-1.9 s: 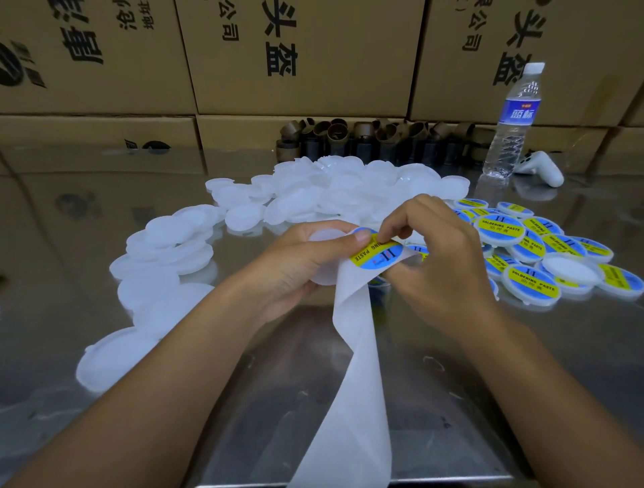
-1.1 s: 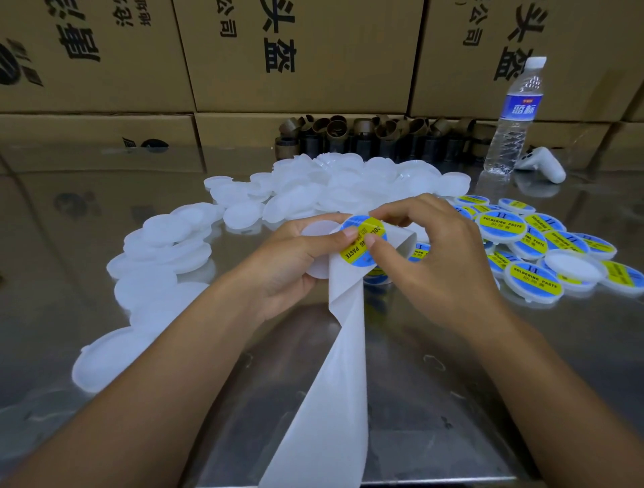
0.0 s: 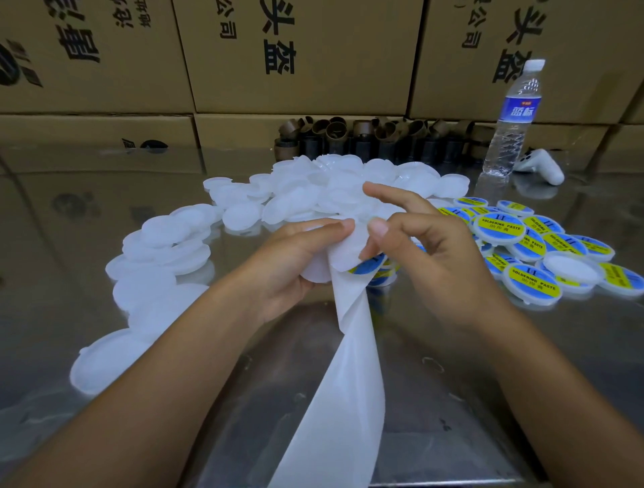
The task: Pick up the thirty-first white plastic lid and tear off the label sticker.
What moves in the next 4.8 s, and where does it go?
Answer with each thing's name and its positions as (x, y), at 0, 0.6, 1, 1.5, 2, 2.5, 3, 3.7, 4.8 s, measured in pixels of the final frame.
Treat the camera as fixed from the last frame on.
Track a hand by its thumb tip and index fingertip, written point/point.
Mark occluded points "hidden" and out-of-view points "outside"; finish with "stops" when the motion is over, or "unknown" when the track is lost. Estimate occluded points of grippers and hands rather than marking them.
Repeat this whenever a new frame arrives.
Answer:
white plastic lid: (320, 257) (312, 245) (310, 217) (337, 238) (339, 246) (339, 252) (341, 254) stops
round blue and yellow sticker: (364, 260) (407, 158) (412, 157) (375, 213) (350, 256) (347, 261) stops
left hand: (352, 226)/(367, 236) (326, 197)/(337, 215) (301, 190)/(336, 182) (330, 180)/(385, 217) (332, 188)/(389, 239) (327, 192)/(386, 249) (329, 193)/(387, 252) (311, 183)/(392, 245) (311, 181)/(392, 256)
right hand: (365, 224)/(359, 263) (422, 186)/(414, 155) (402, 197)/(426, 127) (384, 204)/(359, 184) (354, 243)/(329, 242) (350, 247)/(321, 252) (350, 247)/(320, 253) (351, 244)/(321, 241) (346, 249)/(319, 244)

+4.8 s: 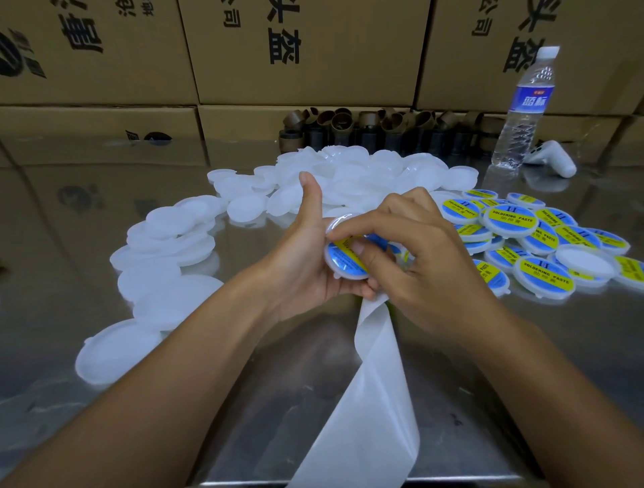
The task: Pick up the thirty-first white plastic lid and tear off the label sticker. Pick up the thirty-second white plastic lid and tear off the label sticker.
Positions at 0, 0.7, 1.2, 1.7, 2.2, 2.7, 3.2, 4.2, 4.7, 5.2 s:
white plastic lid: (350, 248) (360, 252) (362, 245) (356, 222) (369, 215) (374, 198) (529, 194) (505, 211) (511, 213) (518, 216)
round blue and yellow sticker: (353, 254) (361, 252) (362, 245) (356, 222) (369, 215) (374, 198) (529, 191) (505, 207) (511, 210) (518, 214)
left hand: (318, 170)/(401, 248) (320, 166)/(409, 260) (350, 170)/(419, 243) (354, 181)/(370, 208) (379, 218)/(378, 204) (366, 207)/(373, 191) (263, 221)/(273, 200) (222, 235)/(229, 217) (236, 238)/(238, 219) (333, 222)/(315, 150)
right hand: (355, 240)/(327, 234) (351, 242)/(382, 152) (362, 217)/(364, 200) (373, 198)/(367, 216) (389, 195)/(383, 216) (381, 204)/(383, 192) (548, 201)/(542, 193) (498, 207)/(519, 185) (490, 208)/(502, 182) (435, 197)/(432, 172)

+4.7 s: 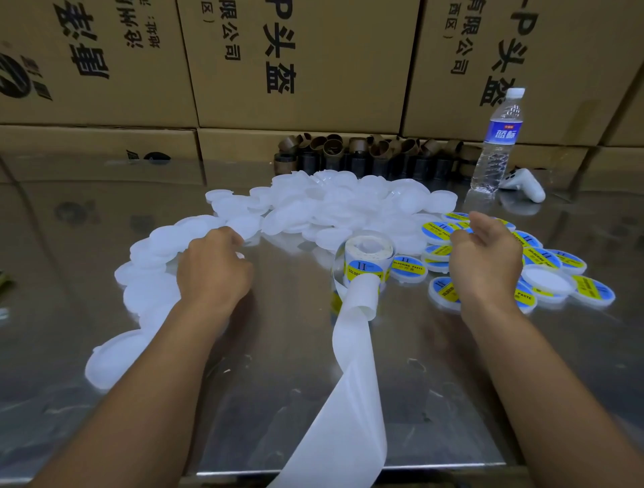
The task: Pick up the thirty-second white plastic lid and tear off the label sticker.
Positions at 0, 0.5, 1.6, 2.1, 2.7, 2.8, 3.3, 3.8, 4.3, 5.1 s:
white plastic lid: hidden (304, 222) (336, 255) (302, 239) (315, 254) (314, 255) (307, 248) (299, 242) stops
round blue and yellow sticker: (364, 272) (364, 272) (364, 272) (364, 272) (371, 279) (367, 277) (347, 279) (338, 268) (338, 277) (354, 277)
left hand: (234, 256)/(235, 238) (322, 243)/(306, 181) (351, 228)/(372, 218) (306, 210)/(320, 203) (341, 229)/(348, 232) (349, 229)/(351, 238) (350, 262)/(338, 242) (336, 242)/(332, 243) (339, 244)/(346, 248) (338, 249)/(338, 244)
right hand: (461, 231)/(471, 209) (411, 222)/(407, 200) (343, 250)/(347, 235) (389, 253)/(381, 268) (367, 263)/(364, 278) (364, 263)/(359, 272) (354, 253)/(346, 239) (335, 272)/(333, 244) (332, 279)/(320, 250) (371, 265)/(364, 273)

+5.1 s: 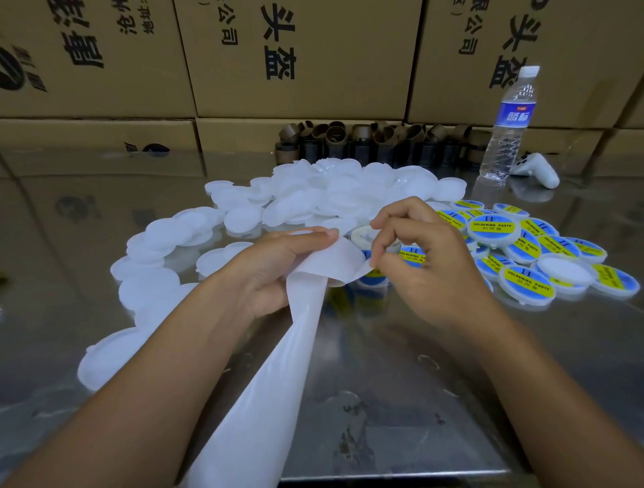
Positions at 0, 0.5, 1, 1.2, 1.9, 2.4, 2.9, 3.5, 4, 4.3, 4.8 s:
white plastic lid: (302, 237) (295, 243) (304, 217) (322, 224) (321, 226) (322, 226) (318, 225) (321, 223) (318, 217) (323, 222) (339, 226)
round blue and yellow sticker: (360, 270) (392, 212) (356, 203) (331, 222) (324, 221) (325, 222) (321, 221) (325, 224) (322, 217) (326, 224) (338, 225)
left hand: (343, 239)/(342, 235) (313, 195)/(322, 215) (265, 157)/(316, 181) (275, 168)/(340, 188) (305, 171)/(344, 190) (335, 209)/(345, 184) (341, 214)/(345, 182) (340, 211)/(349, 187) (337, 204)/(345, 178) (341, 211)/(351, 185) (343, 192)/(370, 187)
right hand: (379, 256)/(372, 264) (417, 215)/(409, 219) (381, 219)/(373, 212) (360, 237)/(346, 228) (363, 231)/(338, 223) (359, 228)/(340, 224) (369, 232)/(341, 225) (362, 225)/(342, 220) (361, 221)/(338, 213) (361, 226)/(340, 223) (359, 222)/(347, 232)

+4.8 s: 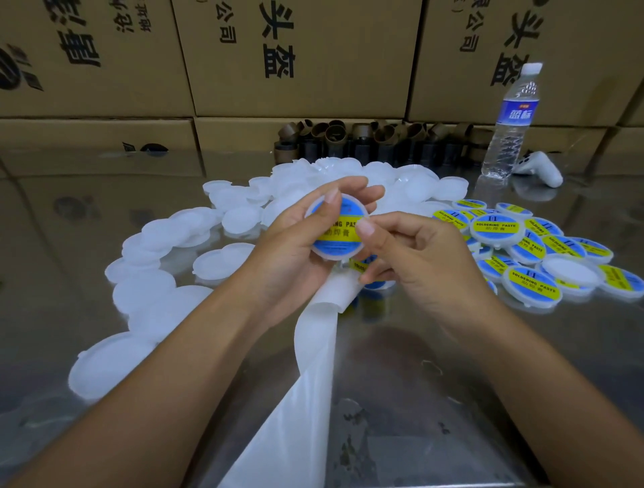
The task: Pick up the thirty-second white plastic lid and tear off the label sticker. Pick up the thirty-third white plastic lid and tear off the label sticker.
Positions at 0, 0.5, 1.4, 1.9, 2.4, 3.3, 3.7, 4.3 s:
white plastic lid: (337, 227) (351, 223) (360, 217) (436, 223) (494, 228) (501, 227) stops
white plastic lid: (238, 255) (238, 255) (238, 255) (241, 257) (243, 258) (307, 220) (331, 206) (322, 224)
round blue and yellow sticker: (337, 226) (352, 224) (360, 217) (436, 222) (494, 226) (501, 225) stops
left hand: (342, 192)/(370, 186) (345, 205)/(366, 218) (357, 217)/(362, 214) (257, 213)/(267, 199) (259, 257)/(253, 236) (288, 178)/(344, 202) (322, 191)/(342, 172) (339, 208)/(352, 187)
right hand: (358, 223)/(346, 233) (344, 236)/(355, 243) (377, 214)/(369, 190) unknown

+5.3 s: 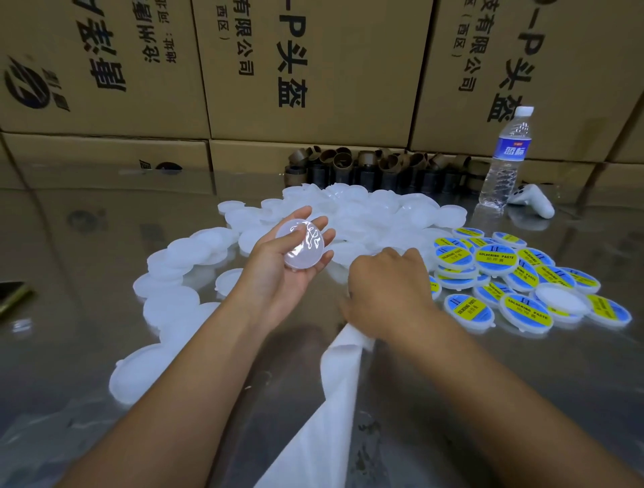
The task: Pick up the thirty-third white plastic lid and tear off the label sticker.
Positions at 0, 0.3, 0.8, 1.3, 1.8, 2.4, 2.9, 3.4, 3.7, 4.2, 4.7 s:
white plastic lid: (300, 244) (312, 263) (324, 267) (329, 264) (330, 273) (326, 275) (319, 272) (319, 250) (336, 254) (344, 258) (348, 263)
round blue and yellow sticker: hidden (354, 255) (364, 238) (367, 253) (365, 263) (367, 276) (392, 212) (389, 220) (371, 241) (355, 265) (354, 267)
left hand: (305, 227)/(314, 210) (326, 228)/(339, 240) (364, 247)/(358, 250) (362, 259)/(364, 243) (351, 248)/(362, 254) (343, 250)/(357, 255) (324, 233)/(338, 251) (300, 224)/(335, 221) (320, 223)/(360, 229) (329, 215)/(382, 239) (332, 220)/(380, 231)
right hand: (341, 285)/(358, 286) (353, 240)/(369, 262) (371, 222)/(363, 233) (372, 243)/(386, 218) (370, 250)/(371, 234) (394, 223)/(377, 269) (407, 215)/(408, 216) (395, 236)/(398, 202) (380, 249)/(370, 221) (358, 259)/(338, 244) (355, 261)/(337, 248)

